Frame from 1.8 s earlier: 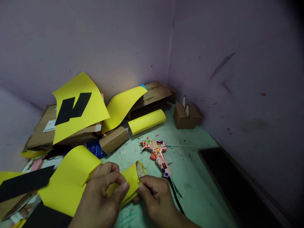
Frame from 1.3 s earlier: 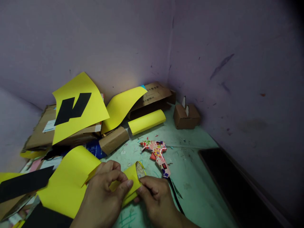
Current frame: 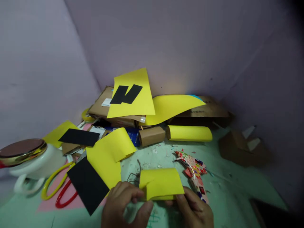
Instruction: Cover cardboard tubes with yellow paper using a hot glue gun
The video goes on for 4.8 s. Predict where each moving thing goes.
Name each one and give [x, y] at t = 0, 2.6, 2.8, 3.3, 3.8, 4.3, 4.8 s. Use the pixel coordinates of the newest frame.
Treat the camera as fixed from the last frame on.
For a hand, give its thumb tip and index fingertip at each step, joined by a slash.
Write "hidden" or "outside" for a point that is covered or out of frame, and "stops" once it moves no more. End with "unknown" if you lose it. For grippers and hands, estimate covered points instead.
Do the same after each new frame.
cardboard tube wrapped in yellow paper: [161, 184] [162, 189] [161, 189] [158, 195] [159, 190] stops
right hand: [175, 190]/[168, 195] [178, 186]/[176, 205] [174, 185]/[173, 203] [169, 205]/[164, 199] [171, 198]/[169, 204] [172, 197]/[173, 209] [171, 189]/[178, 207]

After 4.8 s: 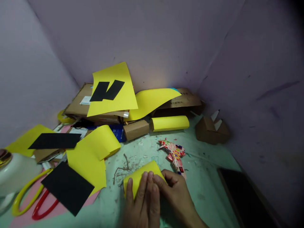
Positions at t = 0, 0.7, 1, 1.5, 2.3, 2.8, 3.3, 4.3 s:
left hand: [164, 210]/[159, 182] [122, 189]/[124, 197] [121, 190]/[121, 201] [121, 186]/[120, 188] [135, 188]/[133, 192] [133, 187]/[136, 179] [129, 186]/[129, 184] [120, 190]/[119, 160]
right hand: [152, 174]/[160, 188] [153, 178]/[155, 190] [153, 179]/[156, 192] [158, 179]/[158, 190] [152, 177]/[150, 182] [147, 181]/[150, 184] [155, 179]/[156, 189] unknown

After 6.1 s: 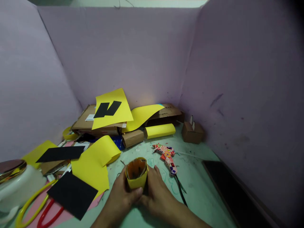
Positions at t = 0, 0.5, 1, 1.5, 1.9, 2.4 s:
cardboard tube wrapped in yellow paper: [137, 175] [142, 190] [144, 177] [145, 182] [156, 175] [156, 176]
scissors with red and yellow handles: [44, 203] [44, 203] [44, 203] [44, 203] [44, 203] [57, 188]
wide black paper rectangle: [73, 194] [73, 194] [73, 194] [73, 194] [74, 197] [83, 182]
left hand: [144, 187]/[138, 165] [139, 210]/[149, 180] [145, 187]/[142, 164] [154, 194]/[152, 176] [53, 207]/[63, 201] [54, 193]/[53, 193]
right hand: [136, 199]/[134, 170] [139, 213]/[133, 175] [137, 196]/[137, 164] [141, 201]/[137, 178] [146, 182]/[150, 170] [145, 184]/[149, 172]

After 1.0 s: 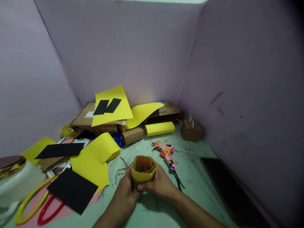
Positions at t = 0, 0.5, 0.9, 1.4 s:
cardboard tube wrapped in yellow paper: [143, 173] [145, 177] [156, 171] [155, 172]
scissors with red and yellow handles: [44, 198] [44, 198] [44, 198] [57, 184]
wide black paper rectangle: [73, 190] [73, 190] [70, 193] [80, 178]
left hand: [145, 182]/[142, 160] [153, 189]/[152, 171] [52, 202]/[62, 196] [53, 188]/[52, 189]
right hand: [137, 190]/[137, 160] [141, 195]/[136, 174] [145, 177]/[150, 166] [145, 180]/[148, 168]

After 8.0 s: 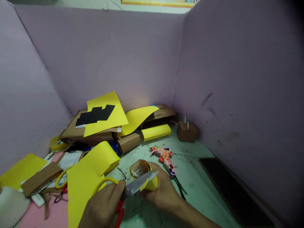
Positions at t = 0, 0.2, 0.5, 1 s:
scissors with red and yellow handles: [121, 193] [110, 183] [67, 171] [65, 173]
left hand: [115, 197]/[126, 183] [102, 186]/[110, 175] [70, 170]/[65, 177] [69, 166]/[68, 169]

